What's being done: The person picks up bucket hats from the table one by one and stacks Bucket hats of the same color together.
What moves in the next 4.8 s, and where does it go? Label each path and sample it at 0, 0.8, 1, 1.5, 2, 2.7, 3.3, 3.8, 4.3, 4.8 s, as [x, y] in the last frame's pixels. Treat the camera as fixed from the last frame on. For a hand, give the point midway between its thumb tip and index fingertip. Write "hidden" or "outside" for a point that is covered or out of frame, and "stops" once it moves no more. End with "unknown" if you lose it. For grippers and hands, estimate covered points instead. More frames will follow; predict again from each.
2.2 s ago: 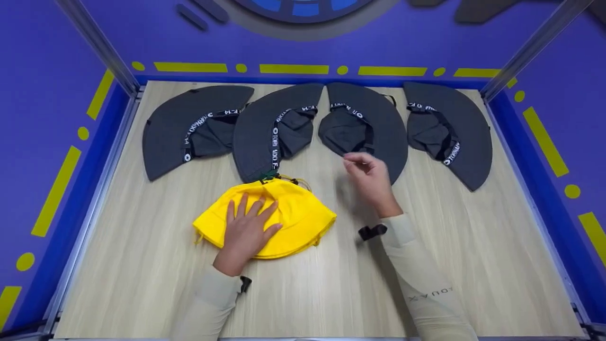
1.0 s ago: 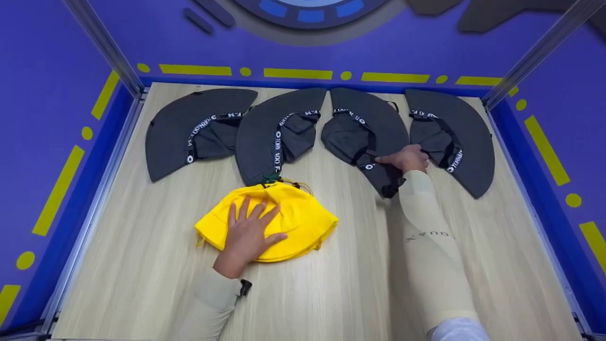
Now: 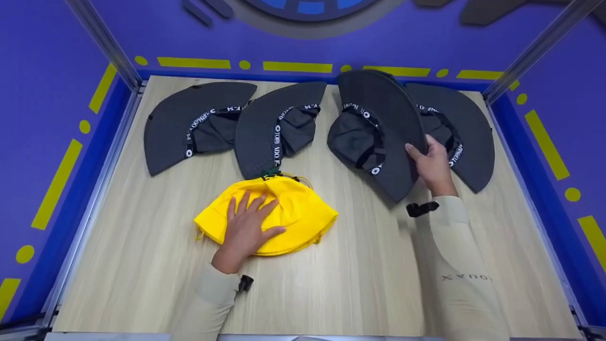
dark gray bucket hat: [377, 130] [382, 148] [375, 160] [372, 199] [374, 187] [365, 196] [364, 203] [371, 174] [365, 190] [377, 176]
left hand: [285, 218] [287, 196] [298, 180] [322, 178] [315, 181] [316, 181] [312, 185] [266, 147] [284, 144] [302, 154]
right hand: [410, 144] [430, 158] [426, 170] [415, 200] [421, 184] [412, 213] [420, 207] [443, 185] [436, 194] [455, 176]

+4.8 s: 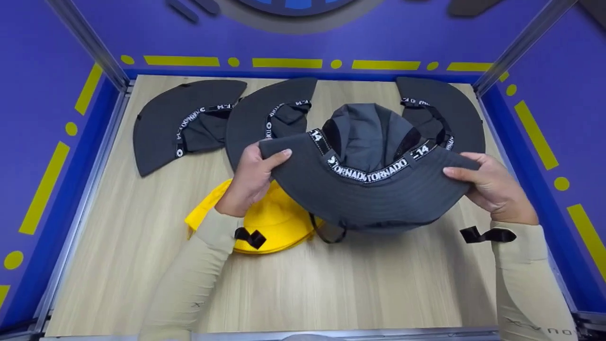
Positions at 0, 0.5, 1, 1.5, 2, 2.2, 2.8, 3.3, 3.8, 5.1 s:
dark gray bucket hat: [367, 170] [390, 160] [384, 184] [380, 191] stops
dark gray bucket hat: [445, 117] [445, 117] [445, 117] [445, 117] [445, 117] [445, 117] [445, 117] [445, 117] [435, 119] [428, 110]
left hand: [292, 151] [322, 153] [325, 170] [324, 178] [323, 181] [329, 179] [396, 221] [397, 215] stops
right hand: [445, 169] [466, 153] [448, 172] [442, 185] [443, 185] [445, 181] [468, 151] [473, 153] [473, 163] [472, 134]

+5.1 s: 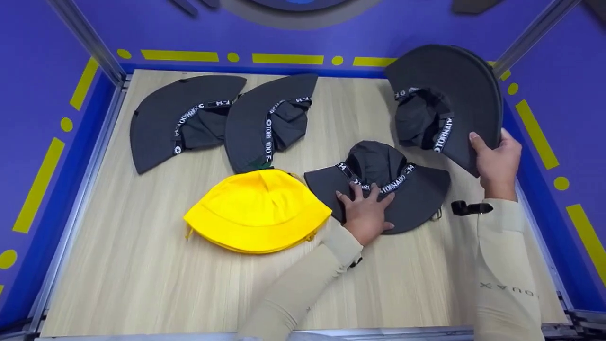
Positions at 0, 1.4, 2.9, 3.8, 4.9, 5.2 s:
dark gray bucket hat: [447, 109] [388, 139] [386, 149] [401, 149] [386, 183] [386, 183]
left hand: [396, 212] [338, 115] [324, 151] [322, 139] [338, 178] [335, 178]
right hand: [475, 133] [444, 175] [461, 155] [481, 137] [448, 167] [439, 172]

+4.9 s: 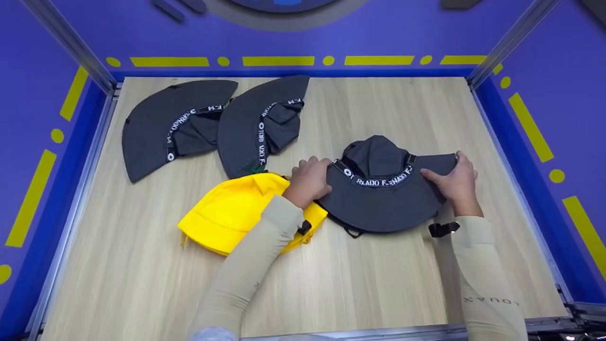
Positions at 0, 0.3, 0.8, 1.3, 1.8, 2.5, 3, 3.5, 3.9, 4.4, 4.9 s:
dark gray bucket hat: [261, 121] [261, 121] [261, 121] [261, 121] [261, 121] [262, 121] [263, 120] [270, 112] [275, 91] [316, 101] [331, 168]
left hand: [333, 179] [330, 179] [333, 181] [327, 170] [263, 138] [222, 145] [236, 137] [243, 121] [248, 122] [276, 128] [300, 176]
right hand: [442, 164] [433, 168] [396, 171] [362, 196] unknown

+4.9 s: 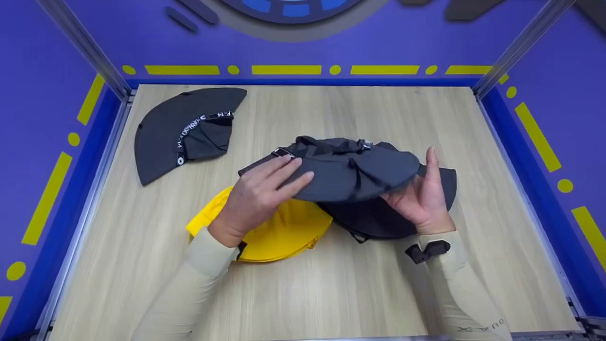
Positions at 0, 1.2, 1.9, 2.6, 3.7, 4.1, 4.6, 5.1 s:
dark gray bucket hat: [336, 170] [346, 159] [362, 162] [401, 137] [384, 188] stops
left hand: [305, 180] [255, 149] [276, 151] [316, 142] [328, 178] [325, 185] [326, 183] [322, 174]
right hand: [411, 154] [414, 161] [451, 150] [493, 127] [451, 165] [440, 173] [436, 171] [371, 189]

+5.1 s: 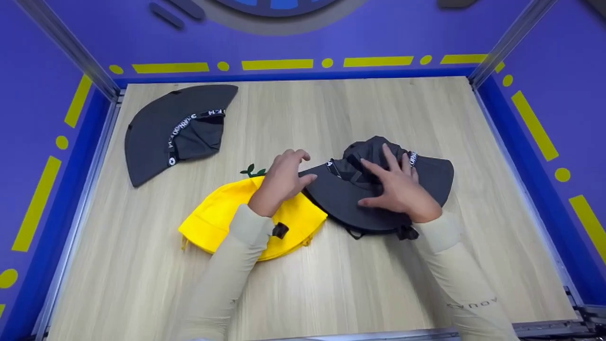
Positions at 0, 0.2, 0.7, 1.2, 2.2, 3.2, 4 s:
dark gray bucket hat: [176, 130] [176, 130] [176, 130] [176, 130] [178, 123] [258, 99] hidden
left hand: [315, 171] [294, 163] [211, 148] [177, 158] [152, 159] [202, 133] unknown

